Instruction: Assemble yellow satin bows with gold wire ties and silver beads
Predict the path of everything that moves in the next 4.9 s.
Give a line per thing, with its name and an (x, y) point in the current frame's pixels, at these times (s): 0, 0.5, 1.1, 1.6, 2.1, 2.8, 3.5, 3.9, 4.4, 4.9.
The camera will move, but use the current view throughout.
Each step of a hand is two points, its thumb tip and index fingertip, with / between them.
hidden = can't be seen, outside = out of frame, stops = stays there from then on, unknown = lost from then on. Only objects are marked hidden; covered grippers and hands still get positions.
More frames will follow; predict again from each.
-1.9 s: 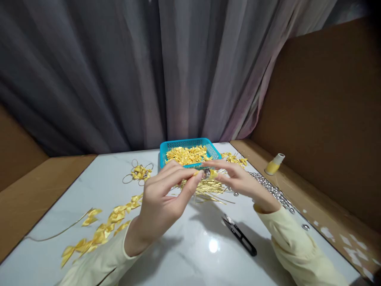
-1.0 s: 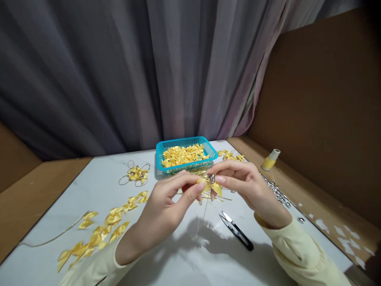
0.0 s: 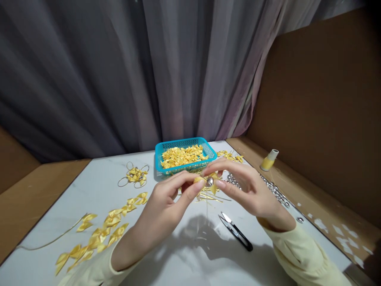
left hand: (202, 184)/(205, 189) (204, 189)/(205, 199) (203, 187)/(202, 202) (204, 189)/(202, 210) (203, 185)/(194, 207) (197, 181)/(187, 203) (184, 191)/(200, 181) (189, 211)/(202, 208) (204, 203)/(203, 185) (204, 197)/(204, 195)
right hand: (217, 183)/(205, 177) (212, 183)/(212, 187) (211, 183)/(203, 184) (211, 182)/(206, 185) (216, 178)/(205, 177) (217, 188)/(208, 179) (203, 199)/(205, 188) (210, 196)/(213, 191) (217, 193)/(214, 191) (211, 199)/(207, 192)

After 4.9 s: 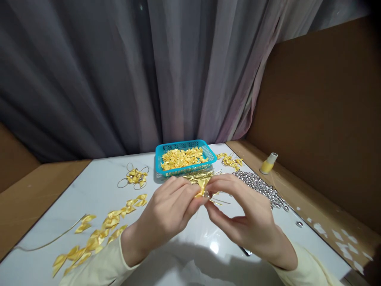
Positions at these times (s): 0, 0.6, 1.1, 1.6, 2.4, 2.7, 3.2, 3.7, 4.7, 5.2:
yellow satin bow with silver bead and gold wire tie: (202, 188) (199, 182) (189, 211) (192, 222) (194, 217) (195, 214) (194, 207) (195, 208) (195, 208) (195, 196)
left hand: (205, 200)/(204, 197) (201, 184)/(195, 201) (192, 202)/(185, 223) (195, 213)/(186, 228) (192, 213)/(186, 226) (192, 213)/(191, 224) (191, 212)/(193, 219) (191, 211)/(193, 212) (193, 209)/(195, 217) (193, 211)/(189, 205)
right hand: (211, 202)/(208, 195) (206, 192)/(199, 178) (192, 210)/(188, 194) (194, 218)/(191, 201) (195, 211)/(196, 195) (196, 207)/(198, 195) (194, 212)/(195, 208) (197, 209)/(195, 206) (198, 207)/(199, 204) (206, 199)/(202, 200)

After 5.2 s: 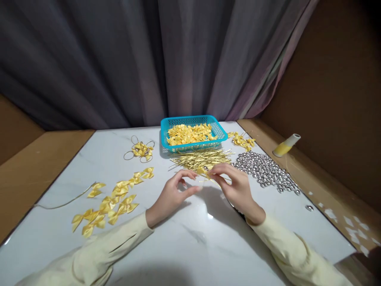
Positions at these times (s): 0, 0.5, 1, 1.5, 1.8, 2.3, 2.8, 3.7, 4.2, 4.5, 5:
yellow satin bow with silver bead and gold wire tie: (202, 172) (201, 178) (197, 180) (200, 186) (201, 189) (199, 182) (199, 187) (200, 186) (201, 192) (200, 192) (198, 184)
left hand: (199, 187)/(195, 180) (197, 185)/(194, 184) (199, 186)/(199, 185) (202, 193)/(200, 191) (203, 193)/(200, 189) (195, 189)/(196, 193) (204, 192)/(196, 202) (204, 196)/(201, 201) (203, 193)/(197, 202) (202, 194)/(197, 201) (198, 186)/(195, 193)
right hand: (214, 176)/(209, 177) (218, 190)/(207, 186) (211, 196)/(202, 191) (202, 184)/(201, 188) (203, 183)/(204, 189) (198, 188)/(200, 185) (198, 185)/(202, 190) (197, 184)/(202, 197) (198, 185)/(203, 198) (198, 186)/(203, 197) (201, 190)/(201, 190)

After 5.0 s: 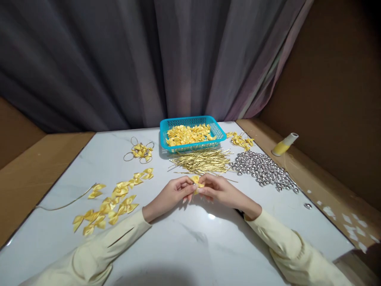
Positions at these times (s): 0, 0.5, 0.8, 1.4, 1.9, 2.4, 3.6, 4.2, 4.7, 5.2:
yellow satin bow with silver bead and gold wire tie: (197, 184) (199, 188) (200, 189) (197, 182) (198, 183) (199, 184) (197, 186) (200, 187) (205, 176) (203, 183)
left hand: (197, 186)/(194, 193) (194, 178)/(194, 189) (201, 184)/(201, 197) (197, 175)/(196, 187) (198, 174)/(199, 188) (202, 174)/(200, 191) (201, 176)/(202, 185) (200, 179)/(199, 187) (204, 177)/(206, 181) (203, 178)/(202, 178)
right hand: (199, 190)/(200, 189) (202, 187)/(205, 196) (202, 188)/(202, 194) (209, 185)/(200, 180) (208, 190)/(199, 185) (209, 192)/(198, 191) (201, 186)/(205, 190) (202, 185)/(208, 192) (205, 183)/(205, 180) (204, 187)/(206, 194)

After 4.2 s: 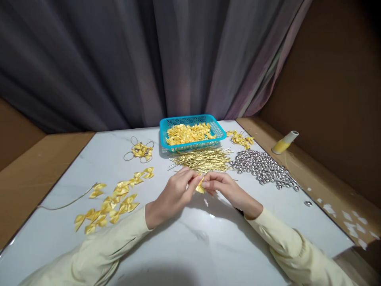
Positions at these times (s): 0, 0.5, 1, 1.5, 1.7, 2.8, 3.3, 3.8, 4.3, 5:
yellow satin bow with silver bead and gold wire tie: (199, 186) (205, 175) (202, 182) (204, 189) (204, 189) (208, 187) (209, 183) stops
left hand: (200, 178)/(199, 186) (203, 176)/(206, 180) (203, 177)/(202, 177) (207, 183)/(205, 179) (207, 183)/(204, 180) (202, 173)/(201, 176) (202, 183)/(204, 171) (203, 180)/(203, 190) (204, 178)/(203, 187) (201, 184)/(205, 189)
right hand: (202, 184)/(208, 191) (205, 182)/(205, 179) (204, 186)/(206, 192) (205, 196)/(208, 198) (206, 197)/(208, 199) (211, 195)/(217, 198) (209, 190)/(212, 193) (208, 193)/(214, 193) (205, 193)/(205, 196) (212, 187)/(211, 189)

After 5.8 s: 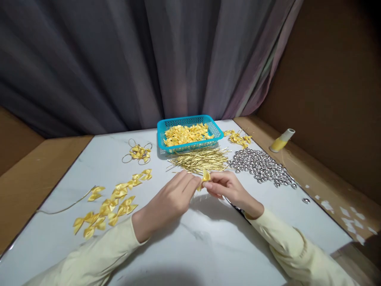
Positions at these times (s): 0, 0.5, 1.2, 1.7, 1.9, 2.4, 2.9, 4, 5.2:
yellow satin bow with silver bead and gold wire tie: (204, 180) (200, 183) (197, 190) (198, 188) (200, 186) (201, 187) (200, 182) (202, 177) (204, 182)
left hand: (195, 189)/(200, 190) (206, 192)/(200, 192) (198, 182)/(195, 192) (199, 181)/(193, 193) (200, 180)/(196, 193) (202, 183)/(199, 195) (203, 179)/(200, 190) (196, 188)/(201, 183) (200, 187)/(202, 192)
right hand: (205, 186)/(208, 194) (202, 192)/(209, 199) (200, 193)/(207, 201) (201, 193)/(203, 198) (199, 192)/(201, 189) (201, 194)/(204, 193) (200, 188)/(199, 189) (204, 181)/(207, 188) (206, 187)/(210, 191)

